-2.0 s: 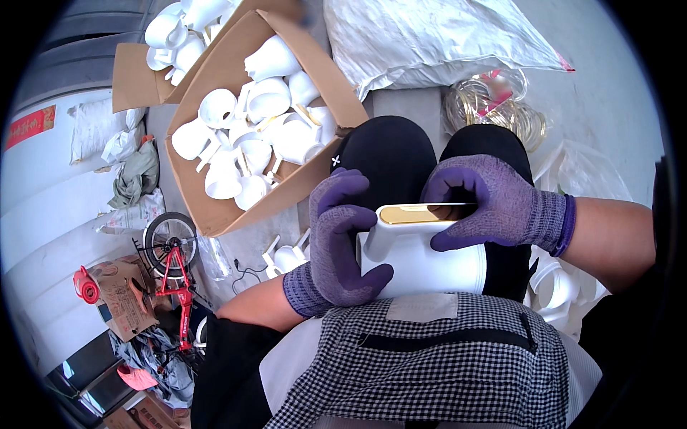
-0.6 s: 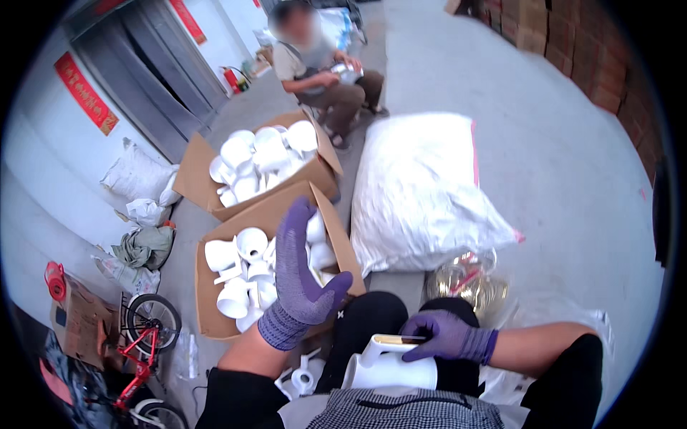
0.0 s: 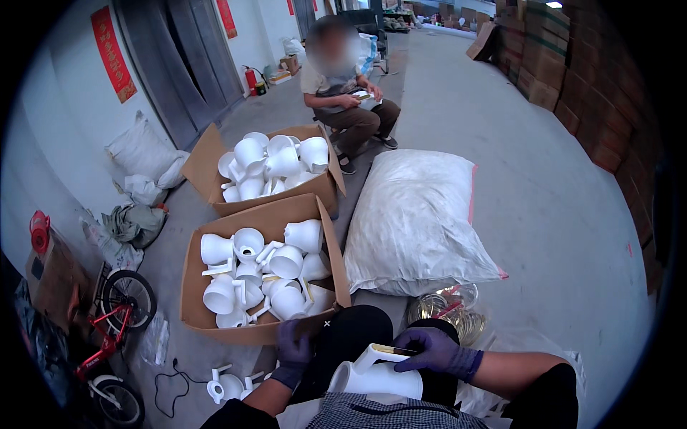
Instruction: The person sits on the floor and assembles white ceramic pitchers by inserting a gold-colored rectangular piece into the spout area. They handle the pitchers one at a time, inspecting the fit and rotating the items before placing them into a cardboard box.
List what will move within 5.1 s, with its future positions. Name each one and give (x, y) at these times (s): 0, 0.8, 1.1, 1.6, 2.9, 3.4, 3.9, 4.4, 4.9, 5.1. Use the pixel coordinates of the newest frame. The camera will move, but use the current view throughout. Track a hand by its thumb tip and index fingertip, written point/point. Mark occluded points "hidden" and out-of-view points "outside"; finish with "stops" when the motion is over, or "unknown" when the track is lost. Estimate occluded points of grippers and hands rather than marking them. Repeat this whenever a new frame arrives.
white pitcher with gold handle trim: (377, 379) (376, 377) (373, 377) (370, 383) (367, 397) (395, 401) (391, 396) (401, 411) (394, 400) (398, 393)
left hand: (305, 336)/(296, 323) (309, 350)/(299, 346) (290, 356)/(289, 353) (341, 359)/(349, 323) (347, 411)/(367, 370) (374, 411)/(404, 371) (383, 392)/(377, 357) (377, 418)/(403, 384) (382, 396)/(380, 363) (387, 388)/(378, 358)
right hand: (397, 369)/(396, 353) (399, 366)/(398, 350) (397, 366)/(397, 350) (394, 370)/(397, 352) (390, 406)/(399, 383) (426, 427)/outside (413, 375)/(425, 363) outside (414, 390)/(426, 378) (414, 375)/(427, 360)

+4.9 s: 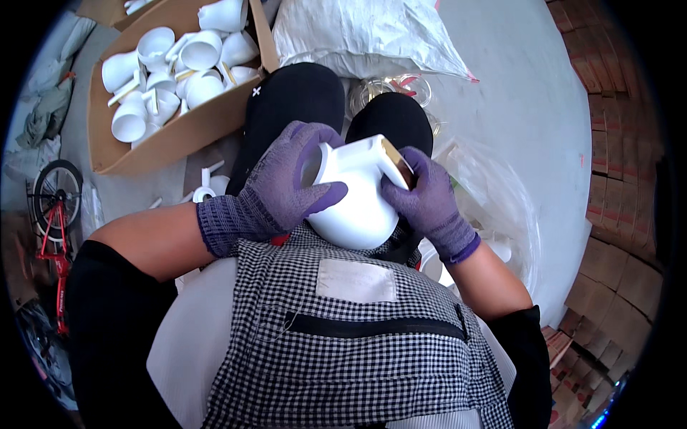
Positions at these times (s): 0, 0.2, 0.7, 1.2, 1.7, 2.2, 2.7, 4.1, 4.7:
white pitcher with gold handle trim: (354, 198) (358, 189) (382, 192) (426, 232) (415, 201) (362, 176) (348, 158) stops
left hand: (340, 191)/(332, 140) (346, 178)/(327, 132) (362, 203)/(372, 139) (404, 240)/(424, 206) (414, 165)/(408, 150) (354, 149)/(351, 121) (355, 132)/(357, 109) (342, 122)/(347, 108) (340, 123)/(346, 109)
right hand: (380, 185)/(393, 170) (377, 163)/(392, 145) (413, 196)/(418, 174) (437, 245)/(448, 198) (444, 174)/(445, 155) (404, 156)/(422, 126) (386, 141)/(396, 132) (377, 139)/(389, 122) (377, 139)/(388, 122)

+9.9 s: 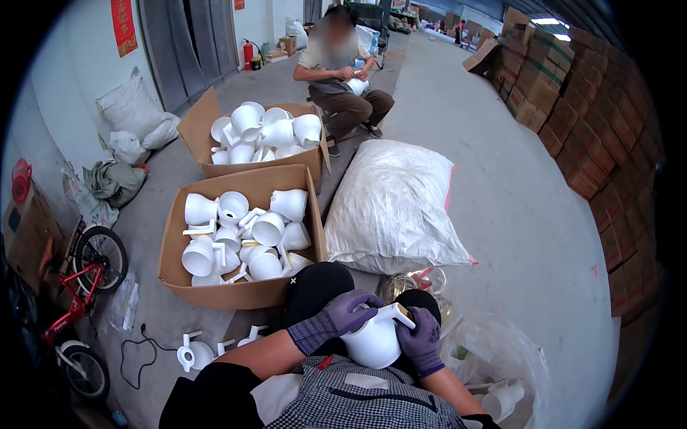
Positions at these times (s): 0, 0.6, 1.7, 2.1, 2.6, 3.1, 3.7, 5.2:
right hand: (399, 323)/(408, 311) (399, 322)/(407, 312) (398, 323)/(407, 310) (398, 322)/(407, 311) (398, 323)/(407, 311) (398, 323)/(407, 311) (398, 323)/(407, 311) (419, 322)/(422, 313)

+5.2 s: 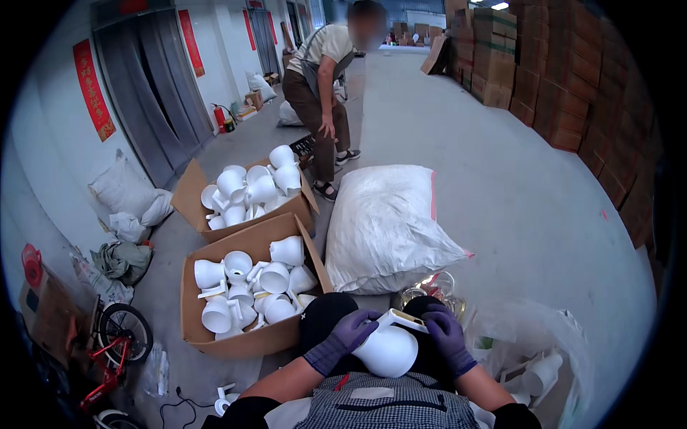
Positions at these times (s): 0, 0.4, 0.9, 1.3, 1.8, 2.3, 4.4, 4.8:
white pitcher with gold handle trim: (386, 346) (386, 346) (394, 347) (358, 327) (222, 324) stops
white pitcher with gold handle trim: (288, 251) (288, 251) (288, 251) (288, 251) (288, 251) (297, 253) (377, 369) (378, 373)
left hand: (377, 326)/(379, 316) (376, 324)/(379, 315) (391, 334)/(390, 313) (333, 331)/(318, 300) (255, 286)/(246, 277) (291, 249)/(278, 253) (368, 380)/(371, 352) (369, 384)/(371, 356)
right hand: (426, 324)/(427, 315) (410, 334)/(419, 316) (421, 332)/(427, 313) (432, 326)/(444, 297) (420, 336)/(426, 309) (420, 344)/(427, 317) (398, 380)/(393, 354) (397, 381)/(396, 359)

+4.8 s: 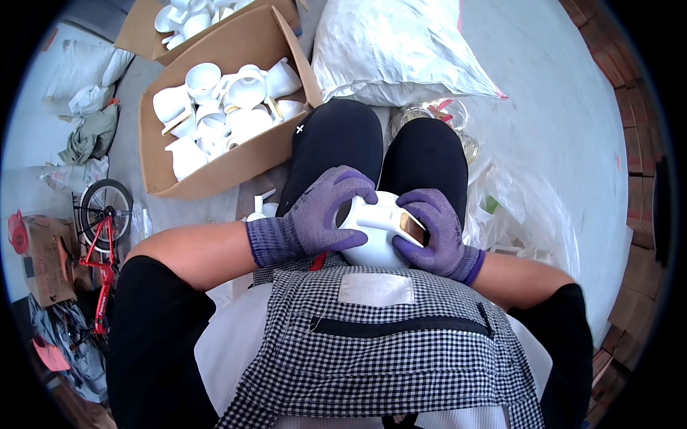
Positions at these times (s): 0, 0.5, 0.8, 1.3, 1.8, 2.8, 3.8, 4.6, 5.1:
white pitcher with gold handle trim: (375, 230) (387, 225) (393, 233) (398, 206) (398, 221) (404, 232) (398, 210) (397, 195) (418, 229)
left hand: (361, 244)/(367, 199) (369, 233)/(381, 182) (373, 243)/(394, 190) (385, 206)/(372, 164) (380, 224)/(380, 176) (376, 243)/(395, 203) (377, 236)/(383, 168) (374, 221)/(379, 147) (375, 269)/(411, 239)
right hand: (397, 242)/(400, 210) (412, 238)/(419, 221) (419, 259)/(424, 246) (413, 184)/(422, 166) (425, 223)/(427, 199) (415, 278)/(418, 262) (418, 195)/(418, 176) (416, 175)/(422, 160) (457, 287)/(454, 260)

